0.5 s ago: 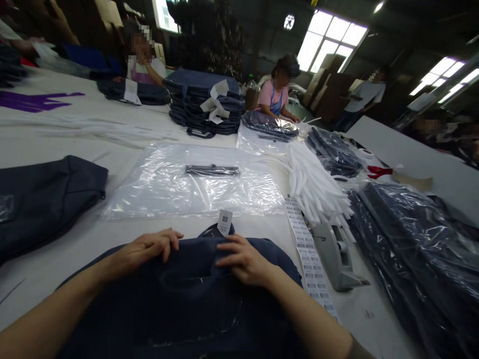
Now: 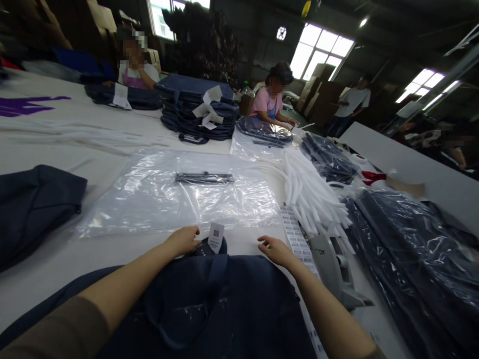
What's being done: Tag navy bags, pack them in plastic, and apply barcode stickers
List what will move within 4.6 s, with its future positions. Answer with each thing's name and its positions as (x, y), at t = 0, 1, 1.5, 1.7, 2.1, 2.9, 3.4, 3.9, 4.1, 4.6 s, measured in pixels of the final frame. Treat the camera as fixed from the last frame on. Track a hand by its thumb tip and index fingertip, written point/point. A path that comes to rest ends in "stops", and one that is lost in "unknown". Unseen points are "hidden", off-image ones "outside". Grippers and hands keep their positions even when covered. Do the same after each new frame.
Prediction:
navy duffel bag: (187, 314) (217, 312) outside stops
black and white QR code hang tag: (216, 236) (228, 277) (228, 250) (240, 242) (230, 248) (212, 250) (213, 255) (207, 245) (209, 257) (208, 247)
black and white barcode hang tag: hidden hidden (241, 252) (254, 244) (244, 256) (231, 276) (230, 285) (219, 308) (212, 312) (237, 283)
right hand: (258, 246)/(255, 242) (235, 284)/(222, 266) (245, 260)/(234, 261) (247, 260)/(241, 261) (246, 265)/(238, 262) (241, 277)/(240, 283) (241, 293)/(246, 302) (226, 323)/(195, 279) (231, 349)/(195, 294) (234, 319)/(229, 264)

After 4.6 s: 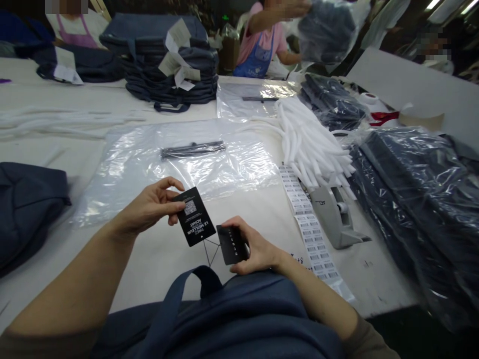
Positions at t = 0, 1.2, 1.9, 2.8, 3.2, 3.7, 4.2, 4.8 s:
navy duffel bag: (221, 321) (221, 321) (221, 321) (221, 321) (221, 321) (217, 333) outside (200, 320)
black and white QR code hang tag: (194, 215) (191, 223) (207, 228) (230, 256) hidden hidden hidden hidden
black and white barcode hang tag: (232, 243) (241, 248) (244, 247) (244, 243) (239, 249) hidden hidden hidden
left hand: (183, 205)/(182, 192) (170, 217)/(183, 205) (196, 222)/(199, 206) (250, 247)/(237, 204) (229, 229)/(232, 241) unknown
right hand: (232, 272)/(222, 227) (239, 233)/(234, 226) (238, 231)/(238, 225) (240, 235)/(237, 200) (252, 241)/(255, 240) (260, 324)/(245, 329) (263, 355)/outside outside/(244, 330)

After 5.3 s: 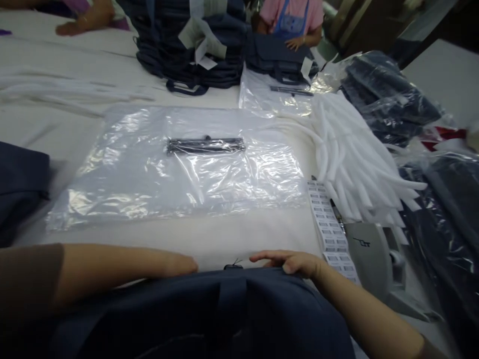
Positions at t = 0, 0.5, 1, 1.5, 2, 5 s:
navy duffel bag: (206, 319) outside (184, 352) outside outside (307, 320)
right hand: (287, 274)/(252, 262) (287, 262)/(261, 258) (252, 247)/(261, 246) (255, 246)/(260, 248) (259, 239)/(259, 241) (301, 283)/(287, 273)

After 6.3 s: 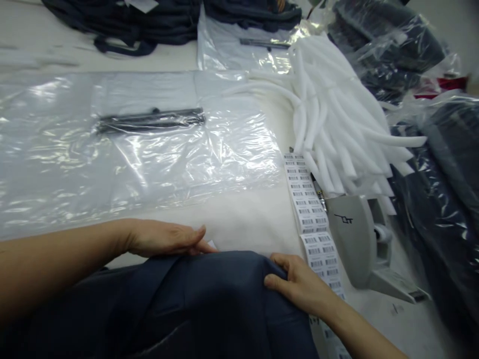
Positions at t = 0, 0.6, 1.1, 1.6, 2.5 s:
navy duffel bag: (187, 309) outside outside outside outside
left hand: (211, 231)/(216, 259) (102, 252)/(130, 233) outside outside outside/(102, 320)
right hand: (263, 278)/(272, 280) (235, 261)/(233, 236) (235, 256)/(236, 238) (241, 247)/(244, 229) outside

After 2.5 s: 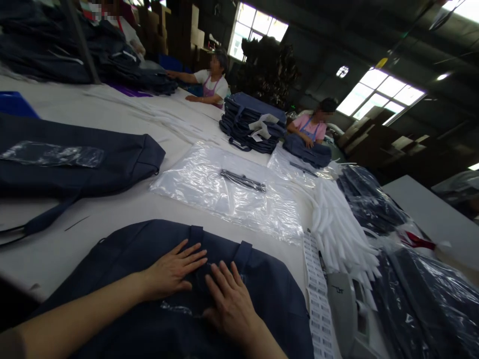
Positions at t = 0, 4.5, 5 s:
navy duffel bag: (187, 294) hidden (223, 248)

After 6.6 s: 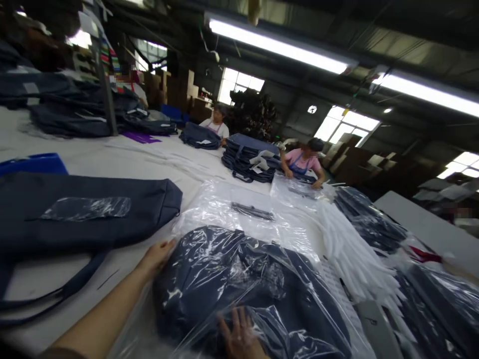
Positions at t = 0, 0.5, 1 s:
clear plastic bag: (243, 294) (246, 292) (240, 317)
left hand: (176, 239)/(172, 245) (167, 247)/(164, 250) outside

